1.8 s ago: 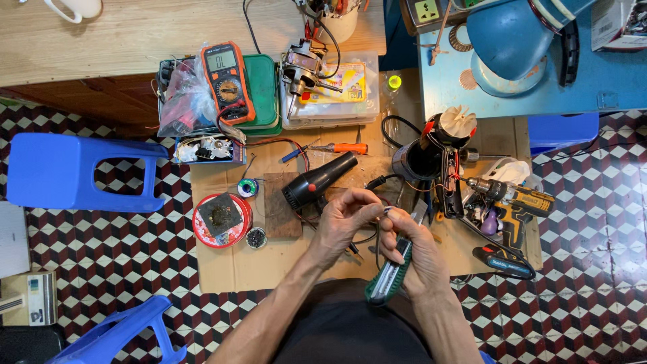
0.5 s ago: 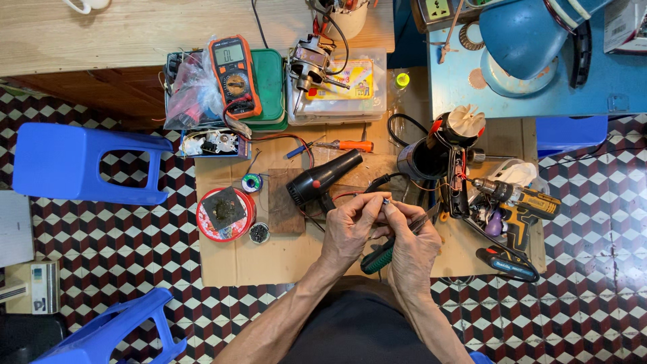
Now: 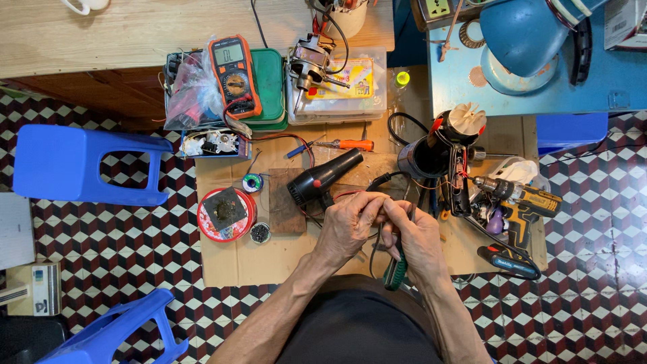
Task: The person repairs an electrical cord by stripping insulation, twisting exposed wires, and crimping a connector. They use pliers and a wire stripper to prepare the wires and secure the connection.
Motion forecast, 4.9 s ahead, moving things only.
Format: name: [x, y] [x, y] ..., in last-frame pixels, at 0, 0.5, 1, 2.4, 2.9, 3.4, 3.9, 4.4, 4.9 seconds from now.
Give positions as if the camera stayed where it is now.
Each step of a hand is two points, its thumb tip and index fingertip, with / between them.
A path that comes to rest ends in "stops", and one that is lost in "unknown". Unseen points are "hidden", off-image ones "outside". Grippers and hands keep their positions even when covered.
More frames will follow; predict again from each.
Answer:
green utility knife: [399, 258] [393, 256] [390, 257] [397, 256] [394, 257] [399, 255] [427, 250] [431, 247] [411, 253]
gray electrical cord: [375, 245] [377, 246] [381, 226] [376, 244] [375, 244] [374, 244] [364, 250] [367, 255] [385, 245]
left hand: [380, 204]/[383, 197] [378, 201]/[384, 197] [375, 193]/[381, 201] [376, 201]/[383, 199] [377, 208]/[376, 204] [382, 215]/[385, 208] [393, 214]/[401, 213] [397, 215]/[398, 216] [389, 214]/[399, 214]
right hand: [392, 203]/[383, 217] [390, 209]/[379, 213] [389, 214]/[374, 222] [394, 210]/[384, 218] [395, 209]/[387, 216] [401, 210]/[392, 218] [423, 205]/[413, 214] [416, 210]/[412, 201] [408, 208]/[401, 199]

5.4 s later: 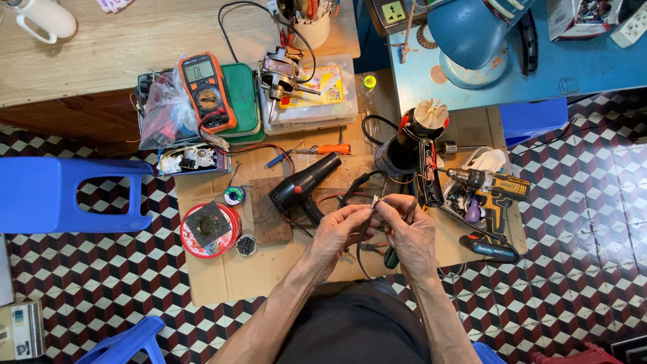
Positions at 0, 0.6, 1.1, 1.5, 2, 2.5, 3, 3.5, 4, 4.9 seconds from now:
green utility knife: [397, 246] [403, 243] [410, 237] [411, 240] [390, 260] [374, 245] [372, 238] [371, 242] [371, 242] [376, 241]
gray electrical cord: [359, 246] [355, 253] [352, 257] [351, 257] [341, 257] stops
left hand: [362, 213]/[373, 213] [368, 222]/[379, 221] [371, 225]/[377, 223] [364, 223]/[373, 223] [348, 214]/[360, 214] [345, 217]/[355, 211] [341, 215]/[353, 210] [341, 222]/[352, 208] stops
right hand: [384, 206]/[383, 202] [387, 203]/[381, 196] [395, 196]/[391, 201] [402, 191]/[392, 197] [385, 236]/[372, 229] [359, 237]/[360, 210] [360, 237]/[361, 210] stops

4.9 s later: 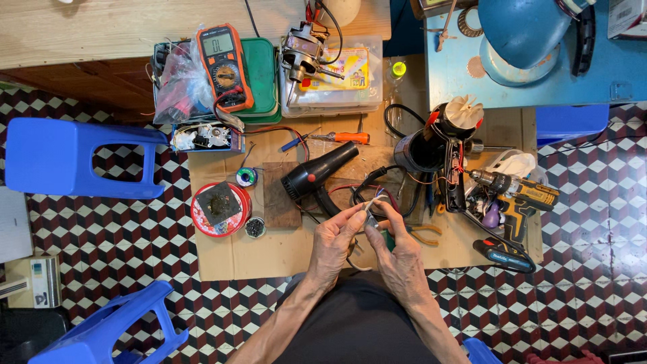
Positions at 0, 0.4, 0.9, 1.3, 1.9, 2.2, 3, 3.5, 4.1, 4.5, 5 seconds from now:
green utility knife: [388, 240] [392, 239] [392, 236] [441, 224] [388, 238] [386, 237] [390, 236] [409, 237] [391, 238] [391, 236] [417, 227]
gray electrical cord: [349, 253] [355, 256] [355, 254] [352, 262] [347, 258] [350, 258] [355, 259] [353, 259] [355, 259] [358, 260] [359, 264]
left hand: [358, 216]/[367, 205] [365, 219]/[373, 207] [365, 222]/[373, 203] [359, 234]/[372, 219] [346, 218]/[360, 203] [347, 218]/[361, 203] [355, 219]/[368, 204] [353, 220]/[367, 204] [354, 218]/[369, 203] [357, 218]/[371, 202] [355, 226]/[368, 209]
right hand: [368, 233]/[379, 202] [373, 230]/[383, 201] [375, 231]/[386, 201] [427, 211]/[433, 188] [371, 234]/[380, 197] [368, 234]/[376, 196] [372, 232]/[377, 202] [395, 225]/[404, 193] [374, 233]/[382, 197] [374, 230]/[378, 199] [410, 211]/[408, 189]

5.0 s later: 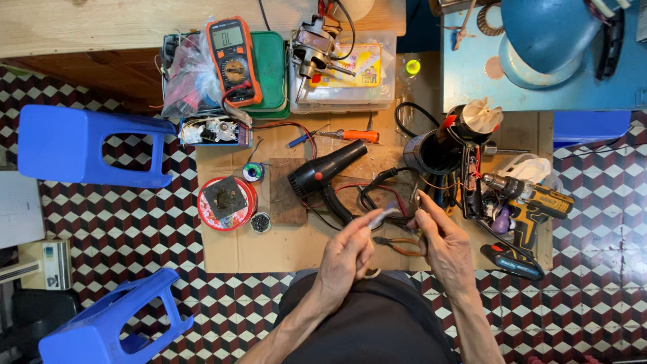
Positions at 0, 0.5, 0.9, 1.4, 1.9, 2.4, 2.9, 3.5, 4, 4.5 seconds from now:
green utility knife: [425, 231] [393, 229] [394, 224] [394, 225] [395, 239] [387, 240] [383, 203] [414, 208] [441, 212] [441, 212]
gray electrical cord: [364, 266] [357, 258] [361, 252] [362, 251] [364, 251] [365, 257] [338, 213] [328, 210] [366, 224] hidden
blue desk lamp: [544, 32] [544, 32] [544, 32] [544, 32] [544, 32] [544, 32] [544, 32] [544, 32] [544, 32] [540, 20]
left hand: [362, 228]/[376, 210] [360, 209]/[374, 194] [365, 204]/[376, 190] [368, 203]/[376, 189] [366, 200]/[379, 194] [352, 207]/[362, 213] [334, 189]/[346, 185] [320, 195]/[327, 191] [397, 126]/[385, 104] [532, 55]/[535, 25]
right hand: [418, 214]/[417, 191] [376, 223]/[382, 188] [377, 215]/[379, 187] [376, 214]/[377, 187] [390, 209]/[384, 187] [381, 213]/[377, 192] [366, 198]/[389, 182] [472, 162]/[484, 155] [563, 55]/[593, 32] [583, 15]/[592, 13]

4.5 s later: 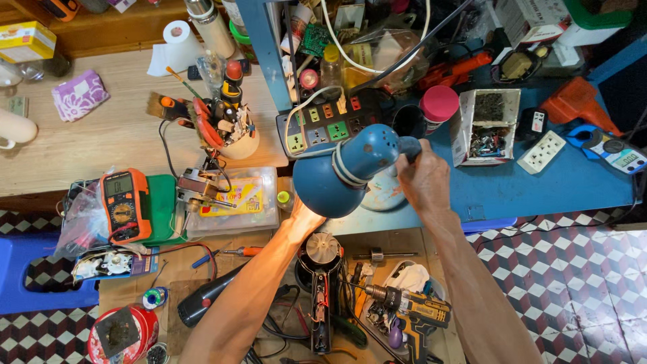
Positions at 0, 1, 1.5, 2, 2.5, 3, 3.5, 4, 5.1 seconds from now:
gray electrical cord: hidden hidden hidden outside outside outside outside outside [393, 362]
blue desk lamp: [347, 172] [305, 189] [303, 199] stops
small round brown disc: hidden [270, 252] [379, 250] [399, 193] stops
left hand: [363, 190]/[358, 168] [261, 256]/[267, 251] [363, 253]/[363, 244] [227, 347]/[242, 342] [248, 326]/[244, 323] [266, 361]/[269, 361] outside outside outside/[380, 352]
right hand: [402, 155]/[410, 152] [360, 172]/[373, 167] [382, 252]/[373, 246] [421, 223]/[420, 220] [451, 326]/[448, 328] outside outside outside outside

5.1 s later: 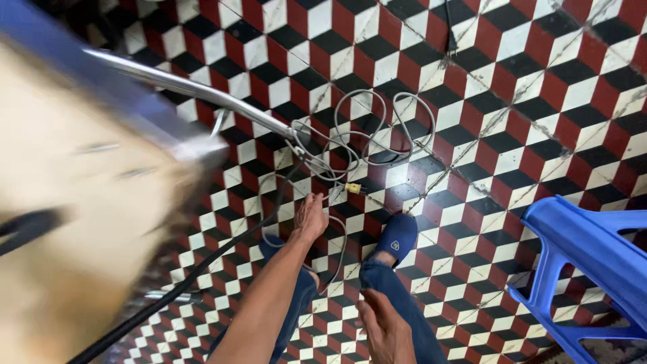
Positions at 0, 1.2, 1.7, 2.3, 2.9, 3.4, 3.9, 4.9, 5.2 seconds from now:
gray electrical cord: [334, 182] outside outside outside outside outside outside outside outside
left hand: [334, 207]/[328, 178] outside outside unknown

